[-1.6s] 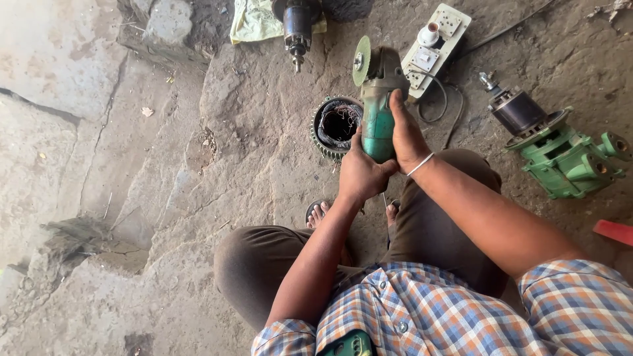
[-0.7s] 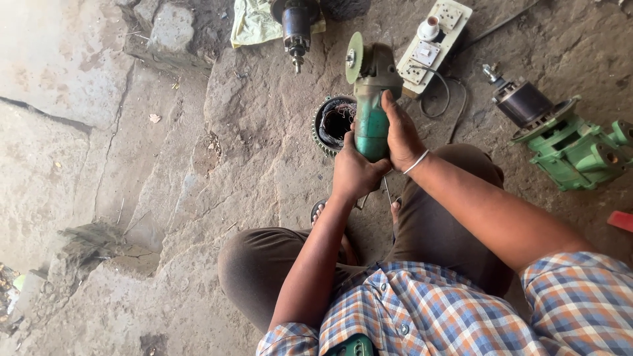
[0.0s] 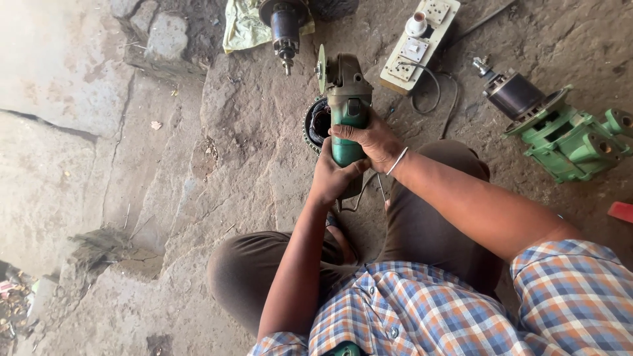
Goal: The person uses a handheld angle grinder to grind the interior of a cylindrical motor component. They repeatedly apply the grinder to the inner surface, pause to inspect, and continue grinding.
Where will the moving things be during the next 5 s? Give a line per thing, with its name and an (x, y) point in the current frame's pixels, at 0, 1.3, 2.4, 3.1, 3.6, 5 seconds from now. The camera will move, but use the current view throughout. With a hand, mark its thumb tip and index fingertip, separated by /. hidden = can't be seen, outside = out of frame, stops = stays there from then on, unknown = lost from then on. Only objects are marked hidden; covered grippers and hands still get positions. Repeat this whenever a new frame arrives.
green angle grinder: (348, 119) (358, 130) (324, 147) (324, 142) (360, 106) (484, 94)
green finned motor stator housing: (321, 125) (321, 125) (321, 125) (321, 125) (321, 125) (328, 148)
left hand: (369, 163)/(347, 138) (376, 165)/(364, 145) (346, 162)/(328, 156) (346, 159)/(330, 152) (379, 126)/(369, 118) (290, 147)/(283, 146)
right hand: (336, 131)/(339, 109) (349, 134)/(345, 126) (417, 89)/(420, 77) (421, 79)/(407, 60) (391, 120)/(376, 118) (476, 59)/(468, 65)

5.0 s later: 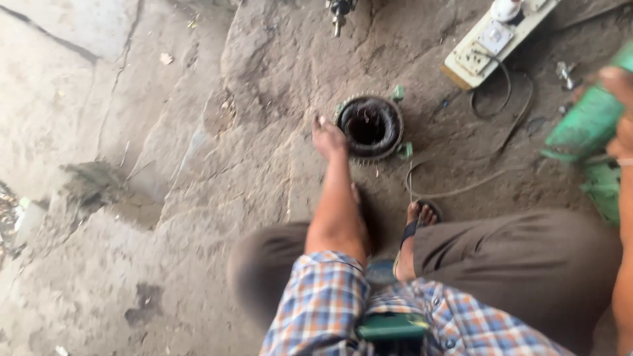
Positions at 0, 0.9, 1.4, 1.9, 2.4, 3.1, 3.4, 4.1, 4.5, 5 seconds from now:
green angle grinder: (596, 117) (392, 142) (395, 143) (393, 139) (391, 139) (386, 141) (385, 141) (381, 140) (378, 140) (370, 141)
left hand: (327, 117)/(318, 113) (393, 149)/(360, 137) (404, 149)/(366, 138) (401, 146)/(365, 142) (397, 146)/(363, 141) (390, 148)/(359, 140) (389, 148)/(358, 139) (384, 149)/(355, 136) (384, 153)/(358, 143) (374, 153)/(351, 142)
right hand: (609, 69)/(589, 74) (392, 155)/(408, 134) (400, 150)/(407, 146) (400, 144)/(406, 141) (396, 145)/(403, 138) (394, 149)/(401, 142) (392, 151)/(401, 143) (391, 149)/(397, 144) (393, 140)/(394, 145) (380, 149)/(386, 144)

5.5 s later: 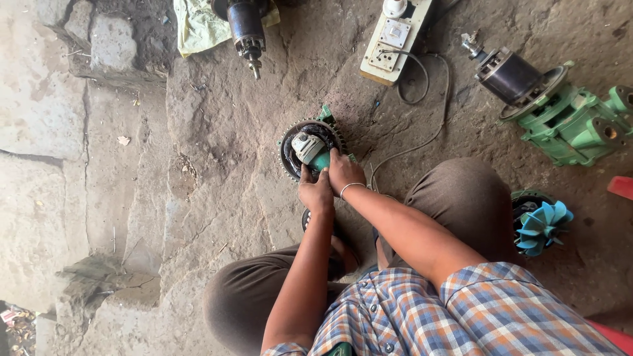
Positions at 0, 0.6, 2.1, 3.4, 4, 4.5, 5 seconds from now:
right hand: (330, 164)/(335, 156) (324, 167)/(330, 158) (322, 165)/(328, 156) (321, 164)/(327, 152) (315, 168)/(326, 154) (320, 163)/(327, 153) (316, 167)/(327, 153)

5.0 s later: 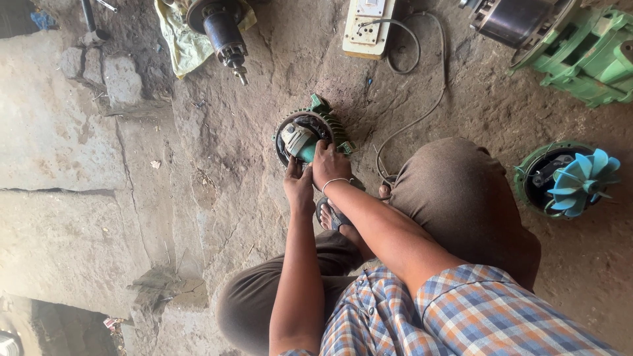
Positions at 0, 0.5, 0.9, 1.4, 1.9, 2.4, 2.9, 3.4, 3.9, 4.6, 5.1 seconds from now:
green angle grinder: (307, 150) (307, 149) (308, 148) (309, 148) (309, 147) (311, 148) (310, 149) (310, 149) (312, 150) (397, 85) (487, 17)
left hand: (312, 160)/(293, 149) (313, 162)/(294, 149) (314, 161)/(295, 147) (314, 160)/(296, 146) (313, 163)/(295, 146) (314, 164)/(295, 145) (313, 164)/(295, 145) (313, 166)/(295, 146) (314, 170)/(292, 151) (273, 111)/(255, 103) (281, 127)/(281, 122)
right hand: (315, 157)/(324, 141) (314, 159)/(325, 143) (315, 158)/(326, 142) (318, 155)/(327, 141) (313, 158)/(326, 144) (314, 162)/(328, 146) (314, 162)/(328, 144) (313, 163)/(326, 149) (316, 156)/(327, 139) (324, 40)/(346, 25) outside

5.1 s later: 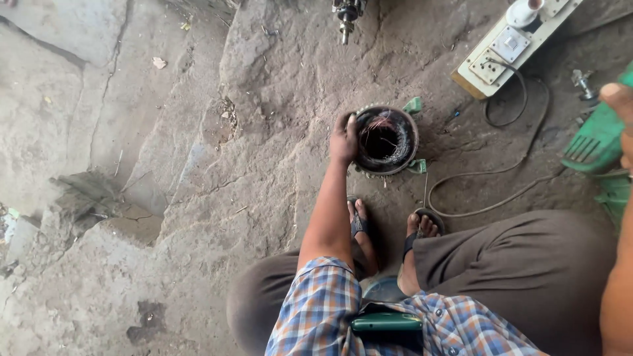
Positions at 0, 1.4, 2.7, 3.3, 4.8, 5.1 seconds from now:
green angle grinder: (605, 127) (618, 92) (424, 144) (424, 140) (419, 139) (418, 139)
left hand: (357, 112)/(355, 106) (383, 142)/(382, 141) (431, 150)/(397, 147) (433, 150)/(396, 145) (425, 152)/(389, 143) (423, 153)/(388, 143)
right hand: (602, 94)/(614, 103) (578, 104)/outside (429, 155)/(430, 136) (432, 152)/(431, 129) (428, 150)/(430, 129) (427, 149)/(429, 127)

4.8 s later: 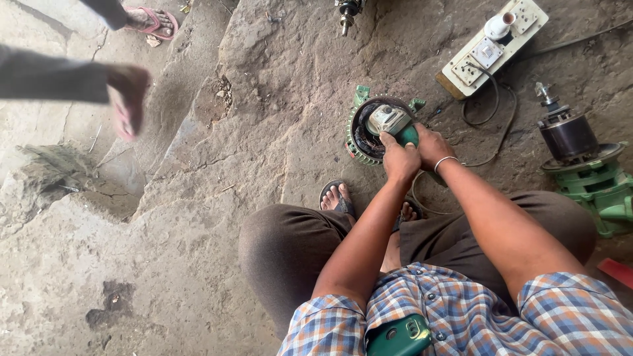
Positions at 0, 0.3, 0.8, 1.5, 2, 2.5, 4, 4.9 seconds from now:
green angle grinder: (405, 133) (404, 132) (402, 131) (397, 131) (392, 131) (388, 132) (361, 133) (363, 132)
left hand: (410, 144)/(378, 135) (408, 144)/(376, 134) (405, 141)/(373, 130) (401, 142)/(370, 130) (393, 145)/(367, 130) (387, 146)/(363, 128) (361, 146)/(342, 123) (363, 146)/(346, 121)
right hand: (412, 143)/(415, 125) (411, 141)/(415, 122) (411, 134)/(411, 128) (407, 136)/(409, 130) (400, 141)/(406, 129) (393, 144)/(402, 130) (368, 143)/(379, 136) (367, 145)/(382, 134)

